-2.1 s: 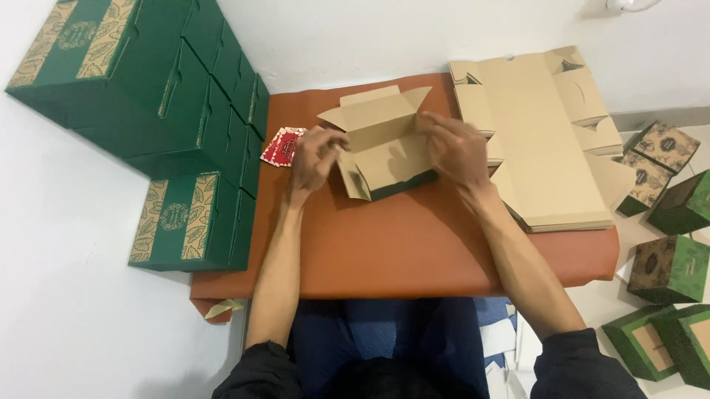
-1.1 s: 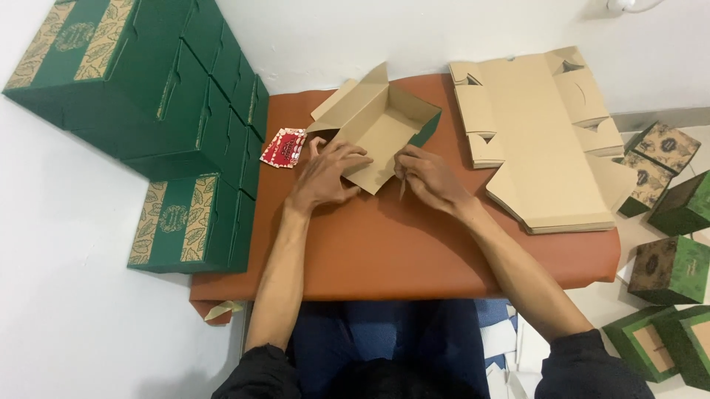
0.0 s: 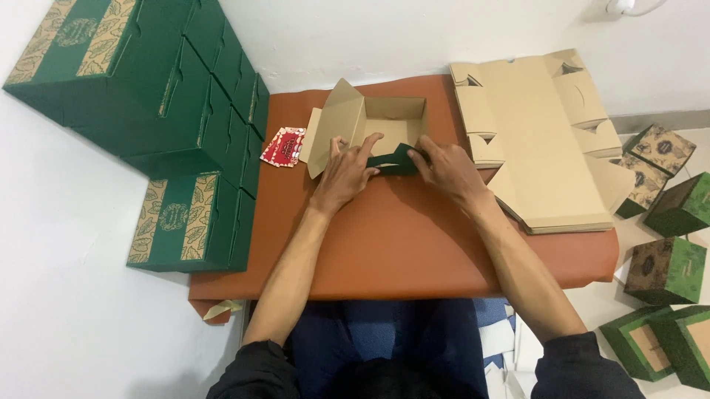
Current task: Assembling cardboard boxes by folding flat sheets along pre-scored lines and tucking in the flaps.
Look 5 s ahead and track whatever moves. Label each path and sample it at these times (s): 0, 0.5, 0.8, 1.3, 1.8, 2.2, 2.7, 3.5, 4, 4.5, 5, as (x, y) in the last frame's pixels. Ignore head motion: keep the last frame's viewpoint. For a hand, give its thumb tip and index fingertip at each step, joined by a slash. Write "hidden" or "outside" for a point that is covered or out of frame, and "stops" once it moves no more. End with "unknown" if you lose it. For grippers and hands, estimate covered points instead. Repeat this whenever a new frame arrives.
green cardboard box with leaf pattern: (379, 135) (379, 136) (379, 137) (379, 135) (377, 137) (377, 135) (381, 141) (388, 155) (389, 150) (390, 147) (394, 153)
left hand: (374, 170)/(380, 134) (369, 146)/(378, 128) (340, 162)/(373, 152) (371, 157)/(366, 153) (376, 155)/(371, 148) (382, 164)/(375, 153) (374, 163)/(383, 164) (342, 136)/(347, 114) (355, 135)/(358, 119) (339, 130)/(323, 99) (349, 136)/(350, 128)
right hand: (411, 154)/(420, 155) (400, 163)/(413, 160) (396, 167)/(409, 158) (398, 164)/(409, 154) (396, 167)/(407, 156) (395, 166)/(404, 157) (431, 125)/(431, 114) (424, 152)/(425, 118) (431, 123)/(432, 107) (438, 117)/(456, 90) (438, 132)/(437, 97)

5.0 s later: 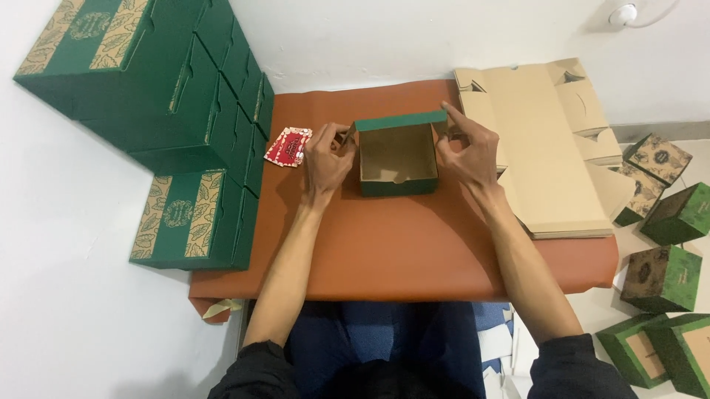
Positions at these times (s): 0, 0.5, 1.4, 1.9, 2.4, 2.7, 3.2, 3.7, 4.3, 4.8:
left hand: (354, 137)/(355, 128) (364, 145)/(368, 125) (365, 149)/(369, 127) (355, 150)/(363, 125) (360, 161)/(365, 131) (361, 164)/(364, 132) (374, 179)/(380, 145) (369, 165)/(381, 154) (368, 169)/(380, 158) (384, 191)/(367, 127)
right hand: (443, 136)/(443, 101) (436, 144)/(432, 116) (427, 145)/(433, 128) (426, 148)/(432, 127) (425, 153)/(433, 132) (424, 158)/(432, 133) (430, 174)/(419, 136) (425, 173)/(420, 150) (419, 162)/(418, 153) (404, 183)/(405, 139)

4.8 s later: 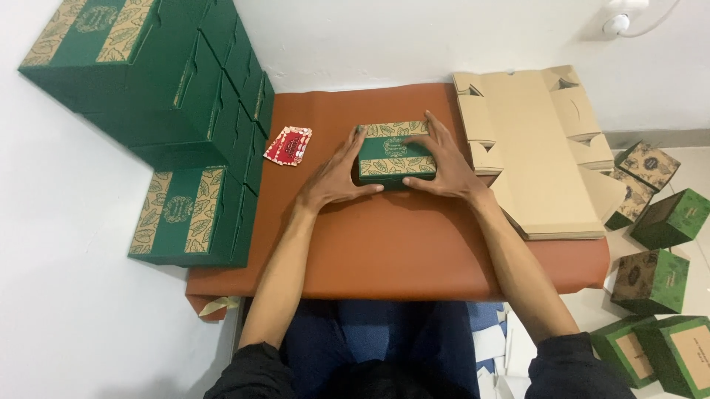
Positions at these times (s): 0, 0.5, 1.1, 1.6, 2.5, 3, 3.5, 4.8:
red patterned card: (292, 145) (292, 145) (292, 145) (294, 140) (332, 120) (406, 174) (406, 174) hidden
left hand: (382, 192)/(366, 128) (383, 194)/(362, 120) (371, 196)/(355, 117) (304, 156)/(289, 139) (322, 132)/(327, 122) (387, 186)/(392, 176) (361, 153)/(368, 129) (371, 170)/(377, 144)
right hand: (402, 185)/(404, 141) (403, 188)/(405, 145) (413, 147)/(422, 125) (423, 143)/(423, 125) (425, 134)/(427, 129) (424, 135)/(427, 130) (428, 133)/(422, 115) (419, 166)/(419, 135)

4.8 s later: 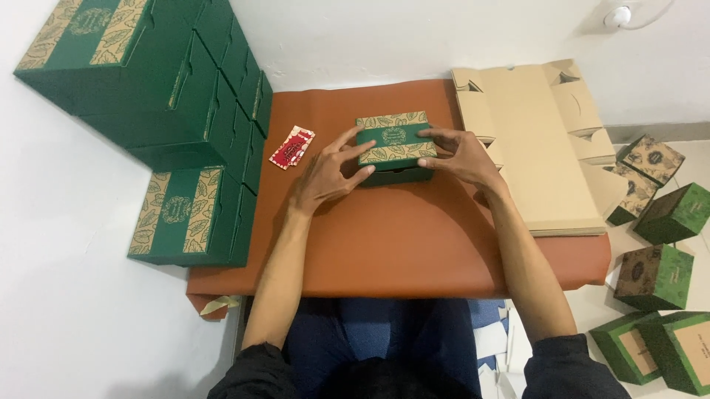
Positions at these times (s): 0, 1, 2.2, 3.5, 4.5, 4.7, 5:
green cardboard box with leaf pattern: (395, 145) (393, 143) (390, 143) (175, 199) (160, 197) stops
flat die-cut cardboard sheet: (530, 146) (530, 146) (530, 146) (530, 146) (530, 146) (544, 147) (548, 143)
left hand: (371, 168)/(377, 142) (364, 161)/(376, 144) (364, 178)/(374, 146) (183, 240)/(169, 226) (450, 165)/(450, 156) (491, 148)/(472, 144) (486, 143)/(475, 137)
right hand: (420, 164)/(419, 133) (427, 141)/(432, 125) (413, 170)/(406, 140) (210, 198)/(206, 164) (588, 137)/(605, 126) (591, 144)/(618, 138) (595, 145)/(620, 138)

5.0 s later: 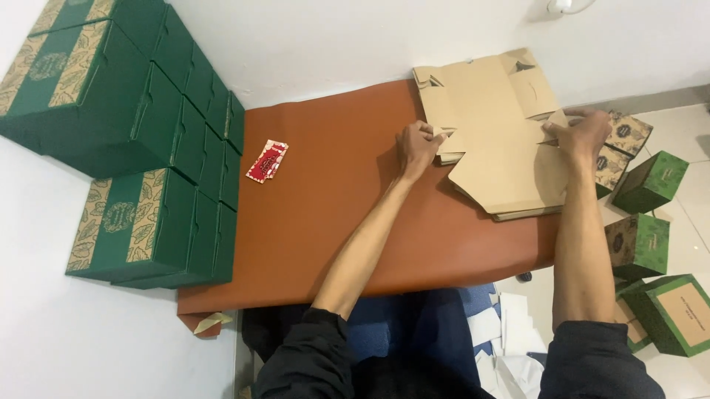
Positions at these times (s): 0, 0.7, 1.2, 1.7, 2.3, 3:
flat die-cut cardboard sheet: (497, 130) (507, 132) (372, 125) (345, 145) stops
left hand: (442, 137)/(432, 132) (440, 122)/(436, 124) (310, 130)/(308, 127) (299, 159)/(289, 151) (313, 167)/(296, 150) (299, 156)/(299, 168)
right hand: (544, 126)/(567, 117) (582, 91)/(593, 81) (434, 108)/(440, 95) (386, 141)/(399, 117) (375, 163)/(369, 160) (371, 189)/(371, 182)

